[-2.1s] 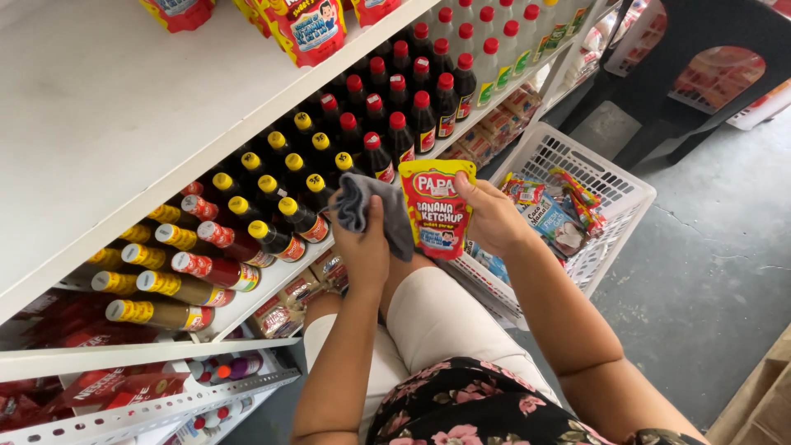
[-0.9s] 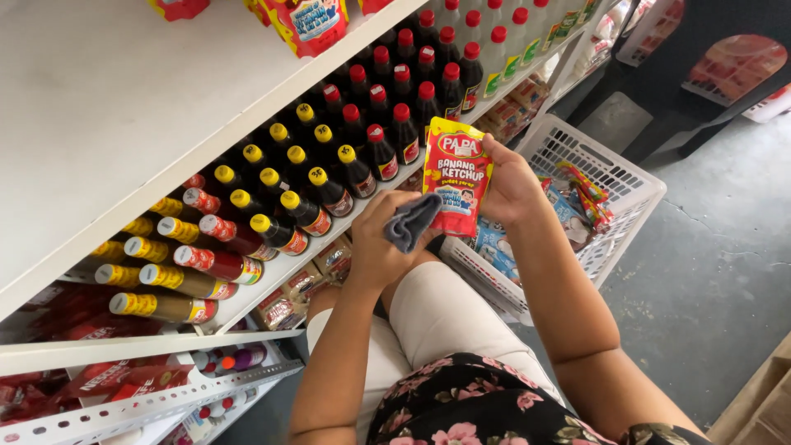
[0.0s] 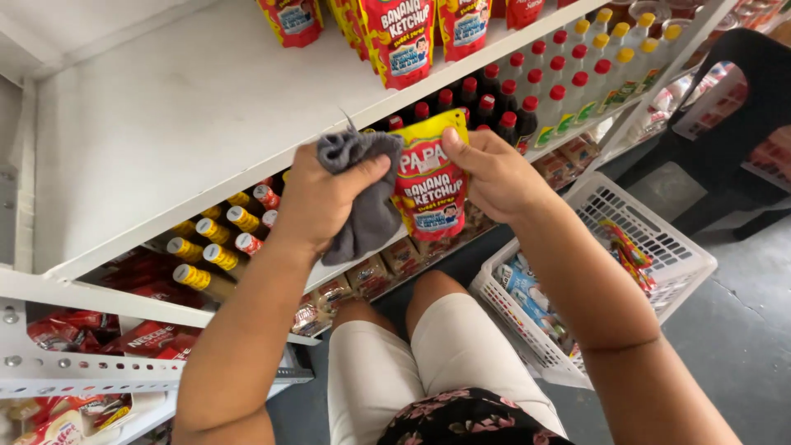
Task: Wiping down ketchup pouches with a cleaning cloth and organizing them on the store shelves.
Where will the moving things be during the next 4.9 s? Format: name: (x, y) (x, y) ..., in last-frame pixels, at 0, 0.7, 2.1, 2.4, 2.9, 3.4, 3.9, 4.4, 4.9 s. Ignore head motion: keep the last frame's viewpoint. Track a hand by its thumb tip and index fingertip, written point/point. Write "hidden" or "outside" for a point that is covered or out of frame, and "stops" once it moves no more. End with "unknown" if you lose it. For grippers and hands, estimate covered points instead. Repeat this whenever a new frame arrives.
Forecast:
gray cleaning cloth: (362, 192) outside (257, 12) outside (478, 171) (560, 256) (555, 265) (536, 254) (497, 212)
red and yellow banana ketchup pouch: (430, 178) outside outside (321, 42) stops
red and yellow banana ketchup pouch: hidden hidden hidden hidden hidden (577, 223) (563, 215) (588, 219) (557, 213)
left hand: (384, 159)/(379, 136) outside outside outside (491, 167)/(471, 136) (556, 259)/(561, 242) (542, 273)/(555, 250) (542, 250)/(539, 240) (515, 208)/(507, 195)
right hand: (450, 129)/(415, 153) (322, 87)/(319, 88) (283, 72)/(296, 56) (316, 68)/(307, 53) (552, 218)/(556, 202) (586, 288)/(599, 285) (553, 233)/(556, 207) (582, 245)/(583, 242) (557, 255)/(546, 235)

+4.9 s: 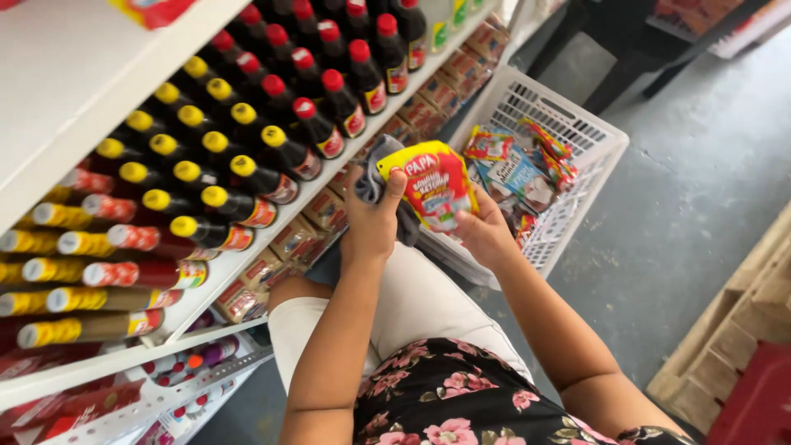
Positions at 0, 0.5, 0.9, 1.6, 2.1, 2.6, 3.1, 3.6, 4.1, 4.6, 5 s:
gray cleaning cloth: (381, 185) (325, 215) (317, 218) (310, 268) (271, 256) (279, 242) (208, 263) (108, 254) outside outside outside
red and yellow banana ketchup pouch: (433, 188) (377, 243) (356, 198) (296, 220) (327, 261) (320, 192) (296, 247) (214, 191) outside outside outside
left hand: (397, 178)/(390, 160) (364, 214)/(347, 206) (351, 235)/(323, 195) (349, 257)/(302, 219) (305, 250)/(294, 234) (336, 252)/(313, 219) (237, 240)/(177, 204) (97, 193)/(108, 187) outside outside outside
right hand: (463, 212)/(450, 187) (414, 202)/(386, 181) (373, 202)/(343, 193) (350, 220)/(325, 178) (361, 189)/(320, 201) (346, 191)/(315, 205) (308, 174)/(273, 197) (217, 139)/(222, 160) (96, 86)/(91, 65) outside outside

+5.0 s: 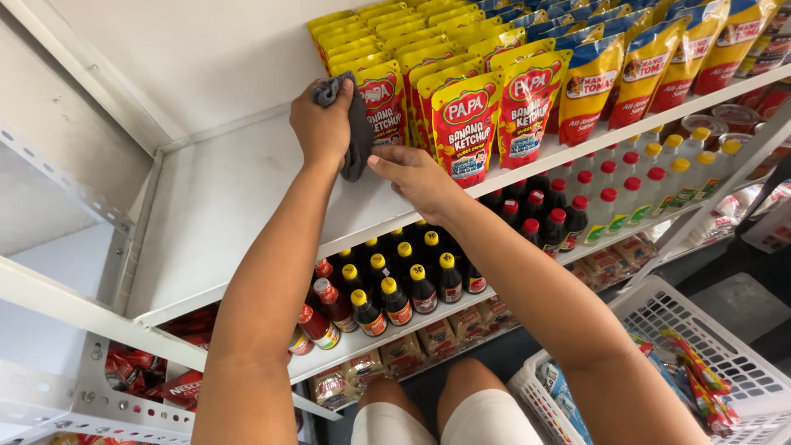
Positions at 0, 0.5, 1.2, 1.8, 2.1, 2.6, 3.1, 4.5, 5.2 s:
gray cleaning cloth: (350, 124) (336, 116) (612, 345) (624, 405) (620, 408) (607, 383) (592, 338) (608, 345) (520, 299)
red and yellow banana ketchup pouch: (382, 105) (398, 129) stops
red and yellow banana ketchup pouch: hidden hidden (725, 360) (725, 360) (703, 330) (693, 318) (644, 316) (648, 316) (622, 331)
left hand: (348, 80)/(342, 87) (334, 76)/(314, 73) (613, 350)/(607, 309) (611, 408)/(632, 392) (608, 408)/(629, 394) (599, 383)/(615, 366) (609, 336)/(602, 309) (610, 377)/(652, 360) (516, 291)/(513, 271)
right hand: (373, 161)/(368, 156) (378, 162)/(373, 154) (635, 325)/(619, 316) (672, 357)/(688, 353) (674, 353)/(681, 339) (682, 354)/(687, 342) (685, 337)/(647, 313) (724, 338)/(640, 279) (621, 306)/(609, 289)

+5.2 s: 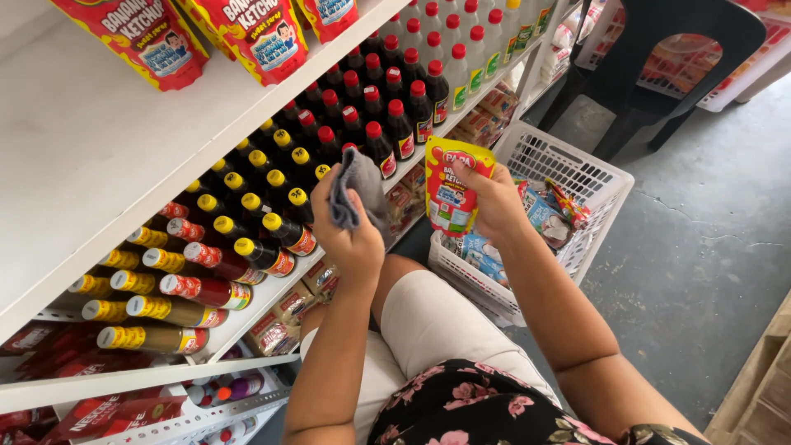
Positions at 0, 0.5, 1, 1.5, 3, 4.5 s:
gray cleaning cloth: (358, 194) (427, 175) (393, 213) (387, 200) outside (25, 72)
red and yellow banana ketchup pouch: (454, 188) (456, 137) (441, 164) (406, 178) (18, 26) (85, 21)
left hand: (351, 187)/(342, 167) (451, 208)/(466, 166) (391, 198)/(390, 190) (426, 210)/(390, 183) outside (80, 53)/(21, 40)
right hand: (457, 164)/(447, 153) (482, 141)/(436, 143) (472, 132)/(452, 102) (458, 157)/(403, 126) (216, 107)/(212, 103) (146, 60)/(143, 77)

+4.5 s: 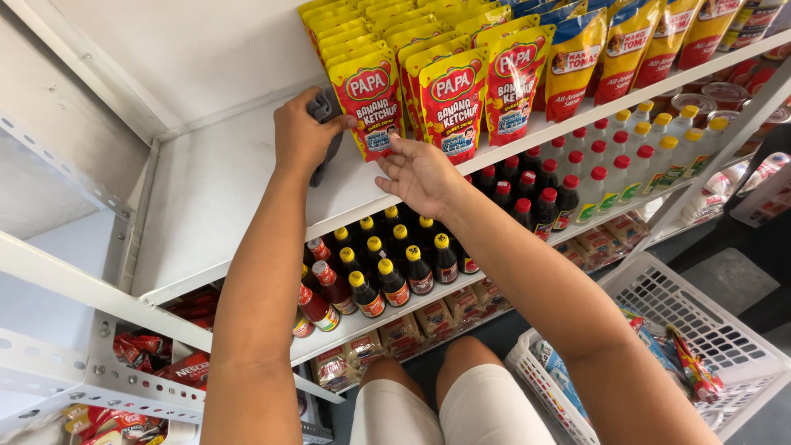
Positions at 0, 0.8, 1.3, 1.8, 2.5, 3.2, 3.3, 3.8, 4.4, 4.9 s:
gray cleaning cloth: (325, 127) (427, 195) (615, 343) (611, 368) (606, 363) (528, 309) (514, 305) (522, 332) (498, 281) (494, 297)
red and yellow banana ketchup pouch: (372, 105) (400, 124) stops
red and yellow banana ketchup pouch: hidden hidden (757, 369) (718, 345) (695, 329) (566, 289) (551, 287) (521, 281) (524, 340) (527, 298)
left hand: (361, 124)/(332, 109) (463, 188)/(435, 174) (625, 351)/(619, 317) (609, 367)/(620, 348) (610, 363)/(612, 346) (556, 301)/(543, 281) (551, 305)/(530, 284) (522, 338)/(523, 302) (519, 306)/(550, 282) (523, 326)/(540, 300)
right hand: (395, 136)/(380, 143) (525, 220)/(496, 204) (662, 358)/(653, 349) (678, 365)/(707, 354) (687, 355)/(698, 354) (576, 325)/(569, 286) (553, 318)/(560, 269) (544, 285)/(521, 261) (571, 282)/(518, 267) (582, 278)/(516, 252)

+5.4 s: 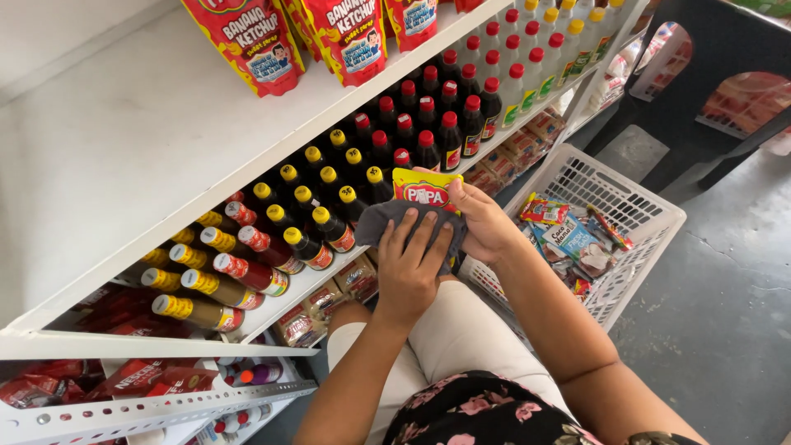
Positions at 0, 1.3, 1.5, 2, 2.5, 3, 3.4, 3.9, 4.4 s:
gray cleaning cloth: (408, 231) (446, 241) (441, 252) (382, 236) (319, 229) (171, 77) (181, 78) (187, 85) (158, 81)
red and yellow banana ketchup pouch: (428, 204) (471, 208) (478, 216) (424, 221) (377, 205) (217, 28) (230, 46) stops
left hand: (440, 253)/(445, 226) (475, 250)/(489, 230) (467, 268)/(477, 247) (417, 215)/(399, 212) (357, 193)/(350, 198) (181, 2)/(175, 26) (199, 18)/(181, 32) (200, 22)/(180, 40) (196, 65)/(162, 61)
right hand: (456, 177)/(418, 172) (463, 180)/(450, 203) (485, 161)/(466, 189) (435, 166)/(426, 184) (402, 136)/(391, 156) (334, 114)/(317, 118) (323, 123)/(305, 126) (302, 89)/(282, 84) (298, 79)/(281, 74)

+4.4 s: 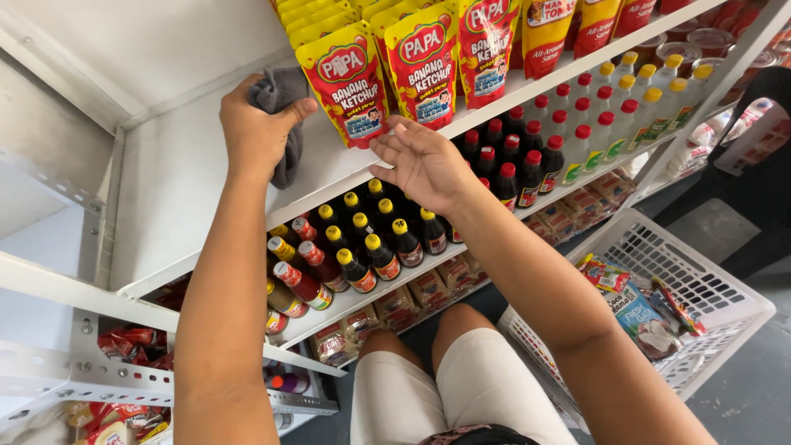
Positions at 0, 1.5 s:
gray cleaning cloth: (284, 114) (565, 317)
left hand: (318, 104)/(291, 97) (562, 319)/(563, 305)
right hand: (401, 126)/(384, 118) (603, 290)/(619, 273)

